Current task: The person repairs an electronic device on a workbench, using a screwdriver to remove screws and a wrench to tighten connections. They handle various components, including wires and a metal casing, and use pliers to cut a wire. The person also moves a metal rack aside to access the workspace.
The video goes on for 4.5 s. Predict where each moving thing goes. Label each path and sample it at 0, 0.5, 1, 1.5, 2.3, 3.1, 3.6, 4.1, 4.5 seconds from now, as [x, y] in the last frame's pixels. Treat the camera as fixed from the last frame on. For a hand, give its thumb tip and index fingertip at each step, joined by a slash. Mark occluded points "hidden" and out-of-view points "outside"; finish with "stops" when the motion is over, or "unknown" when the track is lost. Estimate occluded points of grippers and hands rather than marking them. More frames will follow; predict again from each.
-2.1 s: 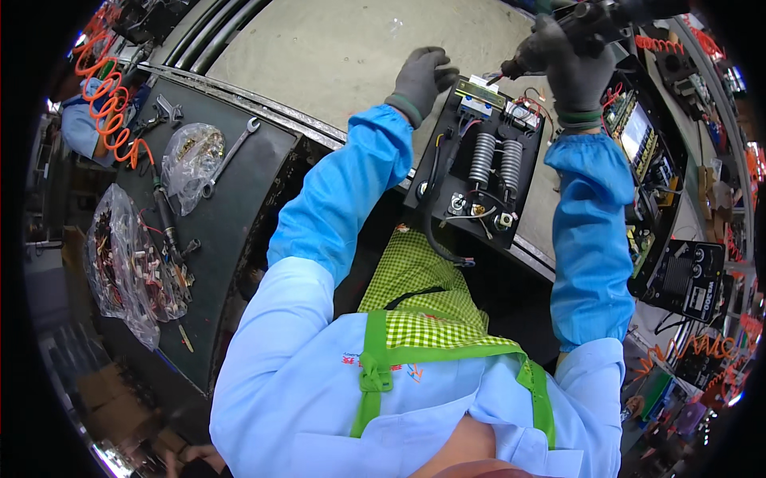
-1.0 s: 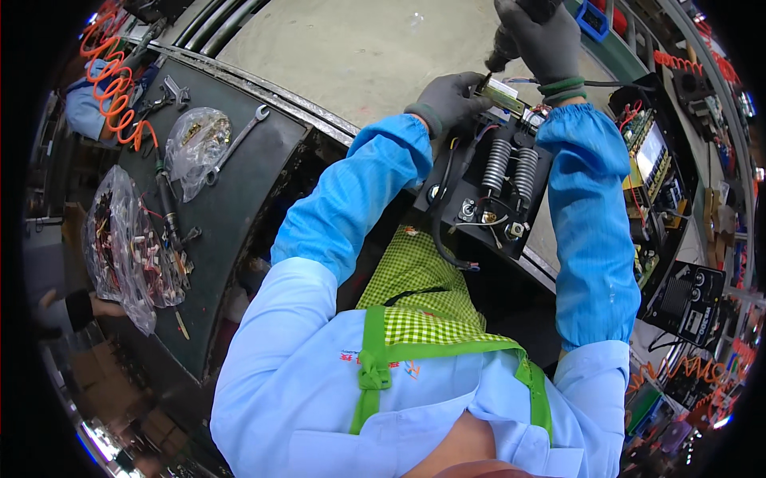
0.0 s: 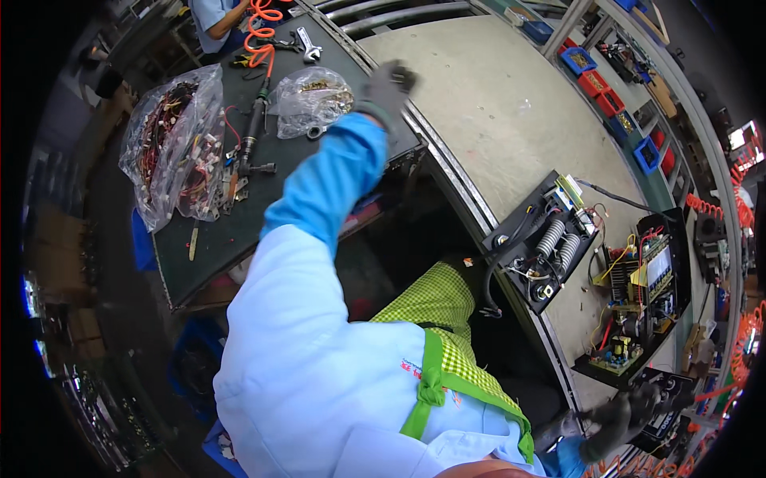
black panel with metal coils: [541, 243] [541, 243] [540, 240] [550, 254] [550, 243] [419, 101] [189, 92] [182, 124] [198, 127]
white circuit breaker with cable: [569, 190] [569, 190] [567, 189] [580, 202] [628, 214] [570, 257] [576, 268] stops
pneumatic screwdriver with red hose: [622, 412] [565, 461] outside hidden hidden hidden hidden hidden hidden
left hand: [403, 73]/[404, 67] [351, 38]/[328, 32] [518, 210]/[508, 199] [542, 238]/[536, 233] [549, 219]/[550, 201] [343, 101]/[351, 85] [162, 116]/[173, 108] [171, 144]/[159, 145] [314, 27]/outside
right hand: [628, 399]/[651, 388] [551, 463]/[569, 466] outside [597, 248]/[623, 232] [616, 239]/[640, 205] [557, 274]/[589, 239] [575, 292]/[600, 266] [557, 316]/[580, 296] [539, 339]/[560, 321]

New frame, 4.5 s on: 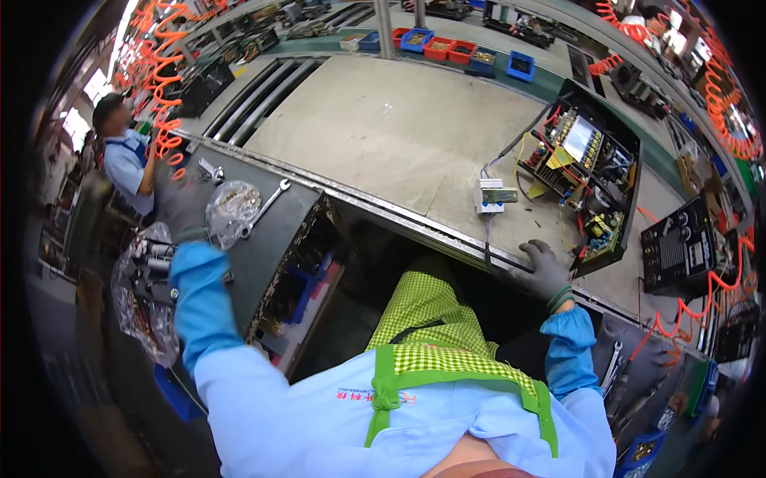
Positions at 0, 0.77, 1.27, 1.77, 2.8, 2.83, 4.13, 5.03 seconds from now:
pneumatic screwdriver with red hose: hidden hidden [617, 390] [617, 391] [615, 196] [604, 186] [532, 122] [560, 145]
left hand: [192, 162]/[175, 149] [492, 196]/[473, 178] [497, 203]/[488, 166] [479, 221]/[495, 190] [489, 227]/[486, 183] [491, 227]/[486, 183] [494, 231]/[487, 188] [492, 231]/[488, 190]
right hand: [514, 275]/[524, 247] [484, 213]/[507, 188] [607, 325]/[626, 309] [612, 388]/[630, 392] [596, 197]/[613, 166] [588, 187]/[603, 159] [503, 141]/[512, 128] [521, 163]/[530, 147]

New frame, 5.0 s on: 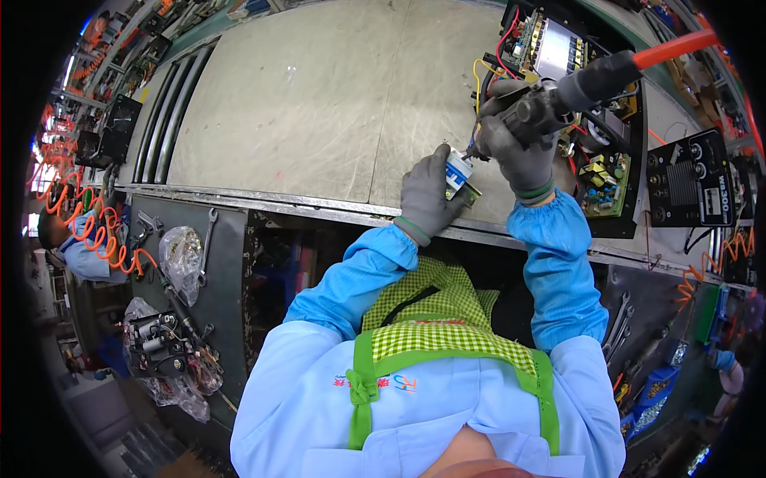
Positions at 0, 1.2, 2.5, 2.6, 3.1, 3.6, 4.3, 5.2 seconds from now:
white circuit breaker with cable: [458, 173] [457, 171] [397, 168] [386, 166] [434, 180] [621, 318] [652, 428] hidden
pneumatic screwdriver with red hose: [545, 110] [575, 119] [676, 319] [656, 338] [631, 338] [624, 353] stops
left hand: [459, 193]/[441, 145] [459, 190]/[443, 144] [389, 175]/[406, 155] [358, 170]/[399, 151] [386, 175]/[456, 161] [607, 306]/[628, 301] [668, 424]/[670, 421] [591, 398]/[586, 397]
right hand: [479, 119]/[488, 91] [520, 120]/[534, 87] [667, 314]/[683, 297] [643, 336]/[657, 325] [620, 350]/[643, 338] [586, 366]/[654, 334] outside/[544, 456] outside

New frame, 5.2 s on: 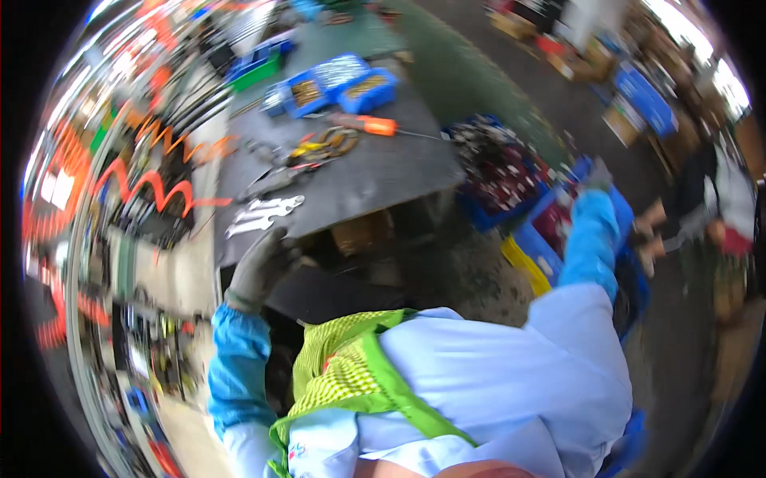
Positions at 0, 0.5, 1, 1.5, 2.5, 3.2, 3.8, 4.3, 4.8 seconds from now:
silver combination wrench: [249, 226] [249, 226] [249, 226] [249, 226] [247, 236] [244, 227] [223, 353] [187, 383] [181, 365]
silver combination wrench: [263, 214] [263, 214] [263, 214] [263, 214] [261, 226] [265, 217] [284, 310] [199, 357] [179, 358]
left hand: [268, 238]/[284, 231] [259, 324]/[262, 314] [198, 403]/[199, 397] [177, 364]/[182, 348] [238, 262]/[244, 256] [256, 236]/[256, 231] [220, 349]/[225, 338] [202, 387]/[194, 379] [208, 377]/[201, 374]
right hand: [597, 153]/[589, 153] [385, 136]/[384, 128] [247, 268]/[241, 263] [308, 217]/[306, 207] [274, 232]/[269, 214] [275, 225]/[277, 215] [273, 306]/[277, 318] [213, 358]/[210, 362] [190, 364]/[187, 365]

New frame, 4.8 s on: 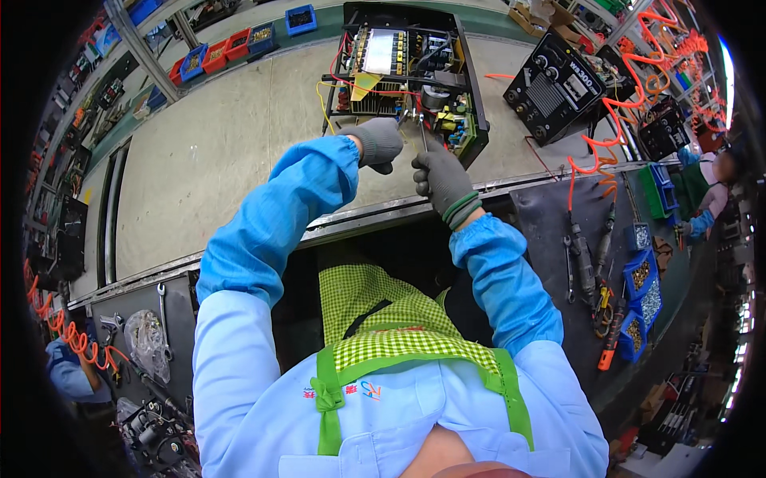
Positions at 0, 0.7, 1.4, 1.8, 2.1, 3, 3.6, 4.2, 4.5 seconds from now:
silver combination wrench: [397, 123] [404, 129] [407, 129] [403, 130] [405, 130] [405, 118] [411, 93] [424, 82] [408, 129]
silver combination wrench: [424, 141] [434, 150] [418, 129] [409, 115] [416, 128] [415, 147] [416, 149] [429, 176] [444, 161]
left hand: [384, 161]/[385, 147] [406, 163]/[403, 150] [417, 175]/[413, 165] [414, 168]/[409, 157] [414, 157]/[410, 147] [397, 147]/[400, 145] [426, 56]/[428, 53] [438, 76]/[426, 76] [423, 153]/[414, 144]
right hand: [417, 158]/[415, 151] [443, 171]/[441, 149] [430, 145]/[433, 142] [430, 136]/[433, 134] [422, 133]/[423, 137] [401, 170]/[398, 172] [407, 180]/[413, 174] [429, 203]/[425, 198] [457, 184]/[454, 167]

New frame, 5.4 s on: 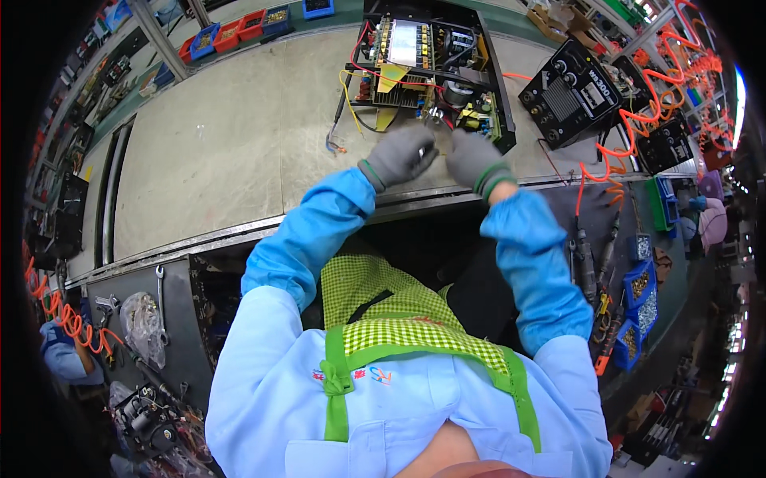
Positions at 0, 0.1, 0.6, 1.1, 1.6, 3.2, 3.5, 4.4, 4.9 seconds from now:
silver combination wrench: [427, 129] [431, 109] [442, 54] [431, 87] [429, 132] [425, 133] [421, 92] [463, 122] [463, 122]
silver combination wrench: [450, 129] [444, 142] [421, 181] [495, 122] [474, 117] [453, 122] [434, 151] [572, 243] [579, 248]
left hand: [436, 152]/[431, 143] [442, 114]/[434, 106] [458, 49]/[444, 52] [448, 88]/[444, 85] [439, 173]/[440, 165] [436, 176]/[441, 168] [444, 91]/[437, 86] [419, 97]/[422, 94] [419, 111]/[419, 101]
right hand: [451, 150]/[455, 143] [442, 175]/[450, 149] [422, 216]/[419, 201] [505, 140]/[505, 134] [499, 106]/[502, 107] [471, 118]/[470, 122] [420, 191]/[425, 184] [548, 273]/[553, 274] [474, 242]/[465, 229]

